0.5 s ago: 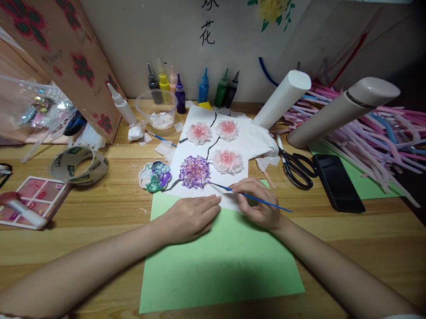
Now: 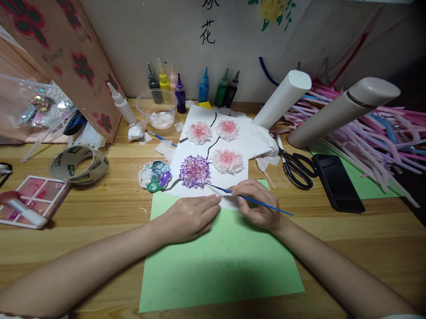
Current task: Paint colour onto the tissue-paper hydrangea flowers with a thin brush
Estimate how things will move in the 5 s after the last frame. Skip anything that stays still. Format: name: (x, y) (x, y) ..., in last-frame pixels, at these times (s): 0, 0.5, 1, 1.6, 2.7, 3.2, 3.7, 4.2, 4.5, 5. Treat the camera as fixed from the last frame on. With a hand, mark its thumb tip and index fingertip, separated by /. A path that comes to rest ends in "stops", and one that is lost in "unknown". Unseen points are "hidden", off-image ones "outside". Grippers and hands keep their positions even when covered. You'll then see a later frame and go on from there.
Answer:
thin blue paintbrush: (251, 199) (247, 196) (248, 192) (250, 189) (249, 198) (252, 198) (207, 175) (172, 169) (181, 167) (245, 186)
left hand: (211, 217)/(220, 209) (212, 217)/(219, 209) (211, 217)/(219, 210) (212, 217)/(220, 209) (213, 217)/(219, 209) (212, 217)/(219, 209) (213, 216)/(217, 212) (207, 213)/(209, 213) (207, 213)/(209, 213) (208, 214)/(211, 210)
right hand: (239, 196)/(232, 196) (235, 195)/(229, 193) (238, 192)/(231, 190) (239, 188)/(233, 188) (236, 196)/(227, 192) (238, 197)/(229, 194) (200, 176)/(188, 181) (164, 170)/(162, 179) (175, 166)/(169, 174) (242, 183)/(229, 188)

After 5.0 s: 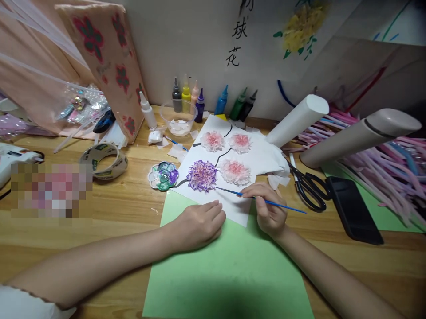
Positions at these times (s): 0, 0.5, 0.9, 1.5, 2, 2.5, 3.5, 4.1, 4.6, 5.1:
thin blue paintbrush: (260, 199) (261, 199) (262, 199) (257, 195) (259, 198) (259, 199) (258, 198) (216, 203) (196, 190) (259, 201)
right hand: (257, 196)/(244, 199) (255, 194)/(243, 197) (255, 194)/(242, 197) (252, 193)/(240, 195) (253, 194)/(241, 197) (253, 196)/(241, 198) (257, 196)/(241, 196) (214, 202)/(201, 202) (188, 188)/(180, 191) (252, 197)/(240, 198)

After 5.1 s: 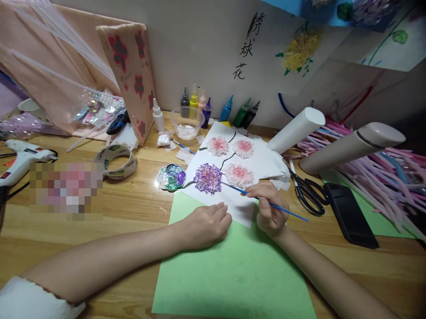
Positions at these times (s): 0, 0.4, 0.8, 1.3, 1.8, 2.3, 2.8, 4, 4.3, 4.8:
thin blue paintbrush: (264, 201) (261, 205) (258, 205) (255, 206) (256, 207) (256, 204) (257, 203) (258, 205) (260, 206) (257, 204)
right hand: (258, 198)/(246, 198) (257, 202)/(245, 205) (254, 202)/(243, 206) (251, 203)/(240, 205) (250, 204)/(239, 205) (250, 200)/(240, 204) (252, 199)/(240, 202) (252, 201)/(240, 202) stops

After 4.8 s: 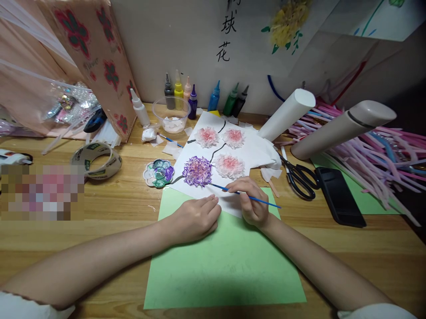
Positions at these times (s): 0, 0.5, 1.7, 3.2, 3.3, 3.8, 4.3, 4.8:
thin blue paintbrush: (244, 195) (242, 197) (198, 186) (244, 195) (239, 194) (251, 194) (241, 191) (246, 186)
right hand: (242, 194)/(229, 194) (241, 195)/(228, 197) (192, 183)/(179, 187) (241, 192)/(227, 194) (239, 193)/(226, 194) (249, 192)/(233, 191) (238, 189)/(228, 188) (245, 186)/(235, 183)

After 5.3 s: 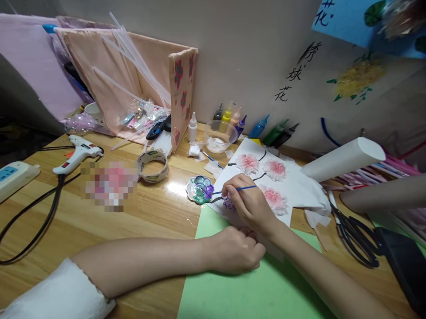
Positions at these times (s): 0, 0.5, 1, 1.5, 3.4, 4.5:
thin blue paintbrush: (234, 190) (238, 201) (305, 226) (299, 220) (303, 217) (293, 229)
left hand: (256, 256)/(250, 252) (252, 252)/(250, 252) (256, 250)/(257, 245) (258, 247)/(260, 244) (250, 250)/(249, 250) (247, 252)/(246, 254)
right hand: (230, 187)/(225, 196) (233, 197)/(224, 201) (295, 220)/(290, 216) (291, 219)/(284, 215) (299, 213)/(289, 214) (288, 227)/(281, 221)

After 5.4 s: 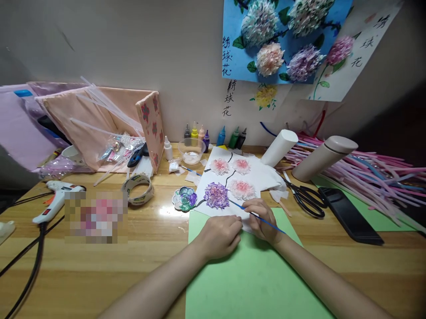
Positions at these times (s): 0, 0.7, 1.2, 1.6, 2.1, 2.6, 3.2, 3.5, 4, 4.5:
thin blue paintbrush: (257, 217) (205, 192) (242, 191) (266, 206) (266, 207) (263, 207) (263, 218) (261, 216) (215, 194) (238, 190)
right hand: (251, 214)/(244, 212) (203, 192)/(201, 198) (240, 192)/(233, 193) (262, 206)/(257, 206) (259, 207)/(254, 207) (257, 208)/(251, 207) (255, 217)/(249, 216) (256, 217)/(249, 216) (213, 193)/(209, 200) (233, 190)/(226, 195)

